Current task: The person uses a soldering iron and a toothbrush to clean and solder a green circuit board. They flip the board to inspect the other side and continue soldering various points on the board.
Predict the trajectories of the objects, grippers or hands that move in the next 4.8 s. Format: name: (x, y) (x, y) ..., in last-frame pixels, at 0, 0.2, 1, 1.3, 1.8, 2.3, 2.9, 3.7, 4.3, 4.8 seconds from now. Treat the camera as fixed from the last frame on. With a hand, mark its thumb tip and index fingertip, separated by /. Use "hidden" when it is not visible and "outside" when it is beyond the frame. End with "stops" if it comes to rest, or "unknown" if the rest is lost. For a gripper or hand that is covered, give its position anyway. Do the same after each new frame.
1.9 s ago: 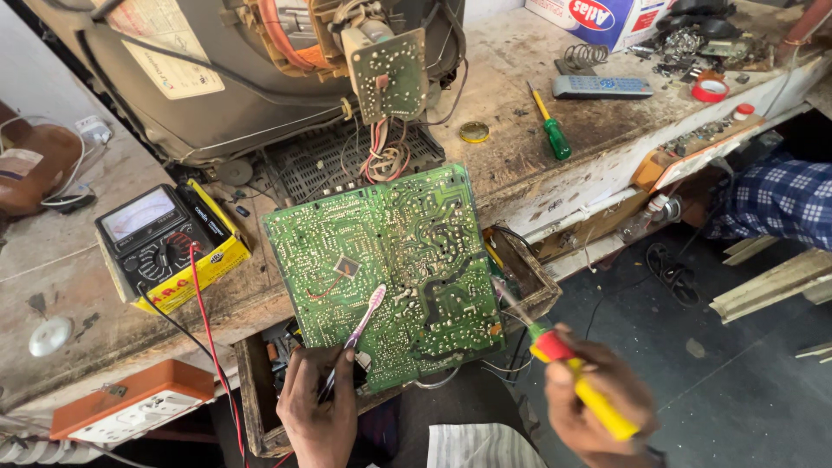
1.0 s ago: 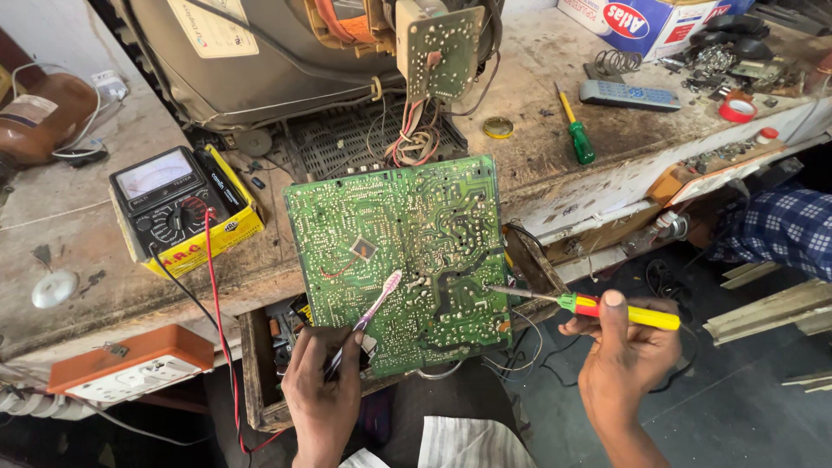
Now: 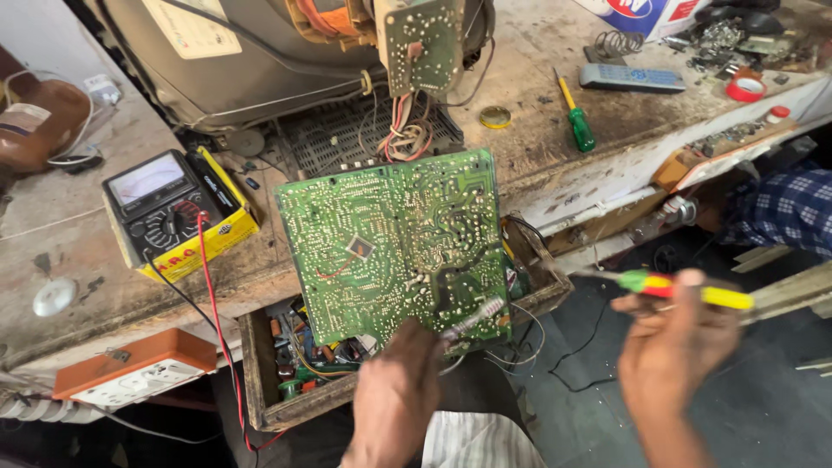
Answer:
yellow and red soldering iron: (654, 285) (663, 280) (611, 138) (534, 110) (576, 130) (628, 245) (619, 271) (586, 281) (582, 288) (608, 293)
pink and purple toothbrush: (452, 334) (454, 337) (315, 305) (307, 309) (287, 319) (283, 312) (300, 312) (319, 304) (378, 301) (450, 323)
left hand: (432, 339)/(430, 334) (425, 345)/(426, 335) (308, 328)/(305, 330) (302, 327)/(292, 329) (287, 332)/(276, 341) (281, 327)/(269, 335) (296, 329)/(289, 333) (312, 321)/(307, 323) (367, 317)/(361, 319) (428, 332)/(429, 327)
right hand: (683, 278)/(673, 294) (702, 272)/(685, 287) (627, 146)/(639, 141) (539, 110)/(541, 105) (578, 145)/(593, 123) (639, 263)/(647, 240) (649, 276)/(645, 264) (614, 274)/(605, 274) (606, 284)/(599, 283) (635, 282)/(624, 291)

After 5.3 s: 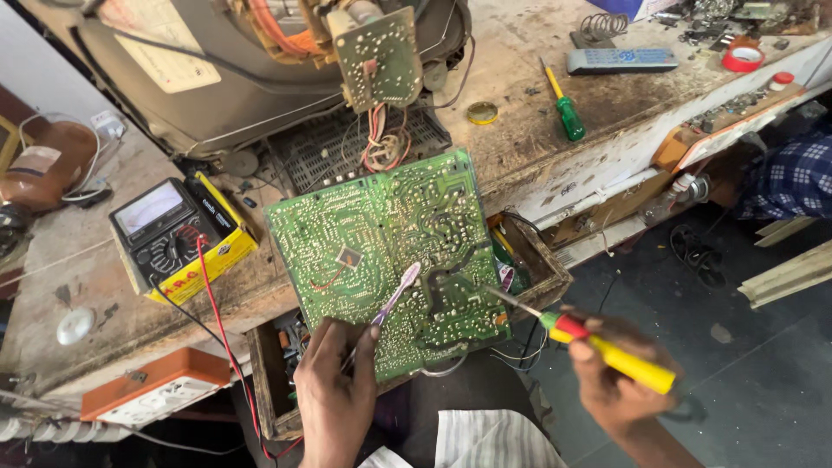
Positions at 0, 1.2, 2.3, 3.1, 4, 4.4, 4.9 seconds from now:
yellow and red soldering iron: (569, 329) (510, 359) (517, 359) (512, 357) (525, 353) (520, 352) (517, 349)
pink and purple toothbrush: (382, 315) (438, 297) (395, 313) (413, 309) (394, 321) (394, 321) (403, 315)
left hand: (367, 330)/(360, 339) (423, 313)/(418, 317) (381, 327)/(371, 347) (397, 324)/(387, 337) (381, 335)/(372, 348) (383, 337)/(372, 353) (391, 329)/(378, 347)
right hand: (580, 342)/(603, 328) (510, 377)/(526, 369) (513, 370)/(533, 365) (505, 368)/(527, 364) (523, 370)/(539, 362) (517, 367)/(534, 357) (510, 371)/(531, 361)

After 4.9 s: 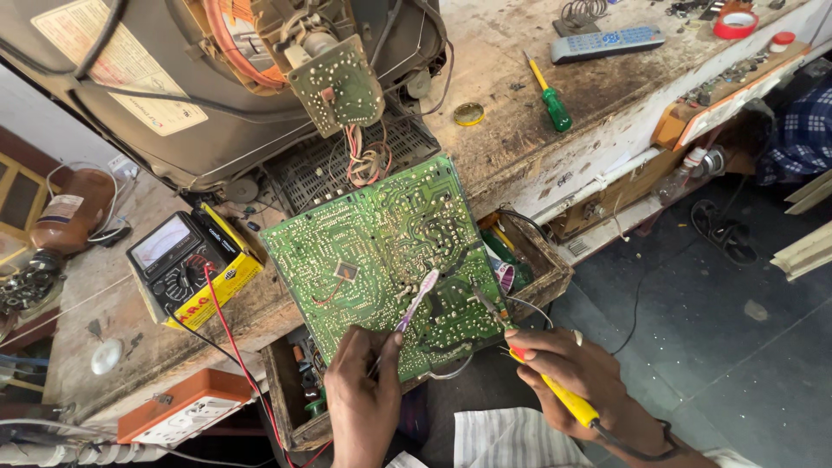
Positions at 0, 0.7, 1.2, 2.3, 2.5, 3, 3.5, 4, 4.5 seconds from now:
yellow and red soldering iron: (519, 347) (590, 331) (576, 278) stops
pink and purple toothbrush: (404, 322) (398, 323) (274, 345) (289, 344) (293, 344) (303, 343) (304, 344) (311, 347) (310, 346)
left hand: (394, 337)/(383, 356) (381, 343)/(379, 346) (276, 360)/(280, 360) (300, 356)/(294, 356) (306, 357)/(296, 355) (314, 356)/(304, 355) (317, 357)/(306, 355) (323, 360)/(312, 355) (322, 359)/(313, 355)
right hand: (515, 369)/(532, 358) (614, 344)/(627, 326) (606, 270)/(594, 269) (602, 272)/(598, 269) (603, 272)/(598, 270) (606, 268)/(597, 268) (612, 267)/(605, 264) (608, 276)/(600, 274) (611, 274)/(604, 271)

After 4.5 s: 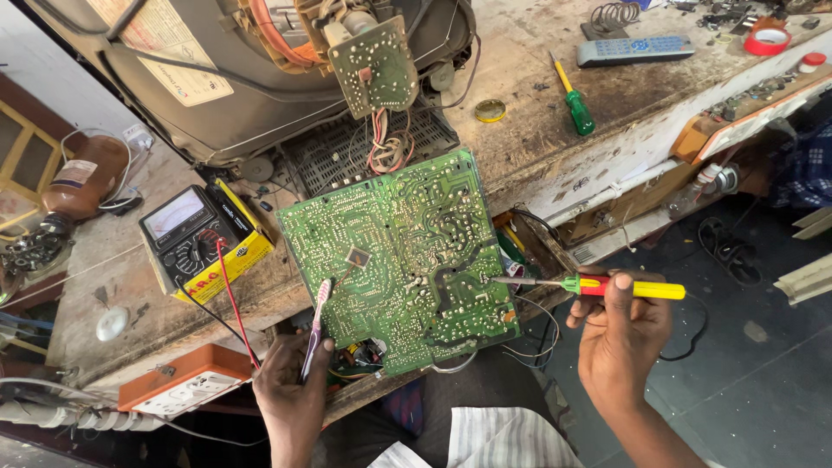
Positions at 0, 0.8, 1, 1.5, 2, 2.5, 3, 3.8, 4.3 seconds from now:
yellow and red soldering iron: (591, 285) (592, 282) (588, 288) (667, 296) (662, 262) (536, 277) (530, 322) (484, 397) (513, 365)
pink and purple toothbrush: (316, 330) (317, 330) (317, 330) (270, 327) (281, 343) (293, 360) (305, 379) stops
large green circuit board: (397, 261) (397, 261) (397, 261) (397, 261) (397, 261) (397, 261) (393, 265) (360, 273) (358, 282)
left hand: (326, 344)/(317, 340) (327, 343)/(319, 341) (328, 344)/(319, 338) (266, 352)/(266, 340) (314, 344)/(313, 333) (320, 331)/(300, 316) (430, 383)/(447, 373) (409, 367)/(440, 353) (406, 368)/(434, 347)
right hand: (625, 282)/(617, 279) (628, 286)/(619, 282) (620, 290)/(617, 280) (708, 277)/(715, 251) (677, 274)/(691, 253) (512, 315)/(530, 279) (504, 354)/(508, 297) (472, 415)/(461, 359) (467, 411)/(494, 369)

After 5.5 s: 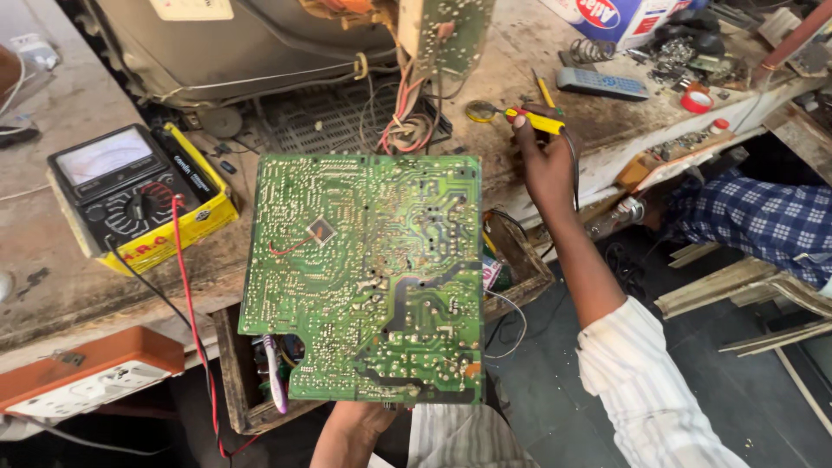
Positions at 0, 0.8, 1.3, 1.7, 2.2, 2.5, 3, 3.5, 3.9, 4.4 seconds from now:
yellow and red soldering iron: (519, 116) (603, 243) (550, 283) (541, 294) (512, 325) (508, 334) (510, 334) (535, 301) (539, 288) (534, 290)
large green circuit board: (367, 274) (394, 242) (400, 237) (387, 241) (317, 249) (311, 250) (314, 251) (380, 237) (388, 233) (389, 232)
left hand: (384, 343)/(392, 341) (399, 313)/(416, 301) (403, 308)/(419, 298) (395, 320)/(414, 310) (363, 337)/(389, 317) (340, 330)/(370, 309) (342, 332)/(369, 312) (388, 321)/(405, 303) (394, 315)/(407, 314) (392, 318)/(407, 318)
right hand: (519, 118)/(520, 113) (633, 245)/(614, 245) (574, 278)/(559, 270) (564, 291)/(551, 273) (534, 336)/(522, 314) (522, 350)/(515, 325) (527, 346)/(520, 325) (553, 298)/(550, 297) (555, 284)/(554, 288) (550, 288)/(548, 286)

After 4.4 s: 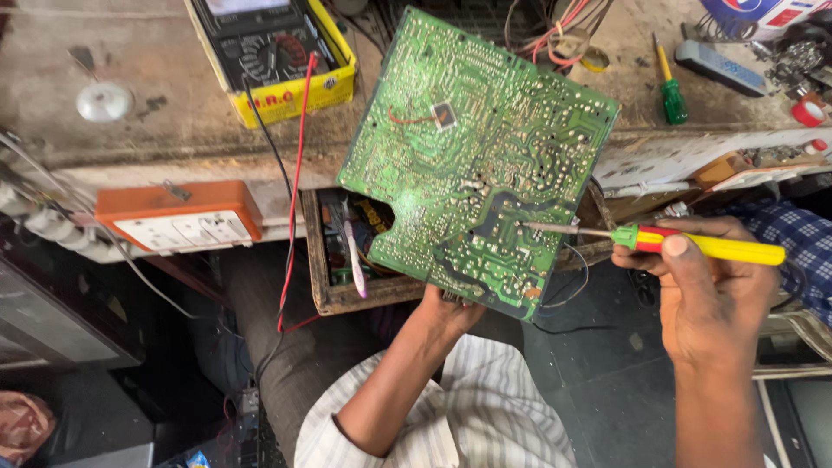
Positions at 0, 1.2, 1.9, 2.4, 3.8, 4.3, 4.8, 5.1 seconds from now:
yellow and red soldering iron: (651, 239) (646, 240) (647, 242) (656, 252) (656, 254) (654, 256) stops
left hand: (457, 247)/(475, 249) (491, 244)/(508, 235) (487, 243)/(509, 232) (486, 248)/(507, 238) (487, 252)/(503, 236) (486, 250)/(505, 236) (482, 251)/(504, 236) (485, 246)/(512, 234)
right hand: (673, 240)/(668, 239) (671, 239)/(662, 235) (674, 243)/(666, 241) (683, 250)/(674, 252) (683, 251)/(668, 257) (682, 252)/(670, 259) (680, 260)/(666, 275) (680, 260)/(667, 277)

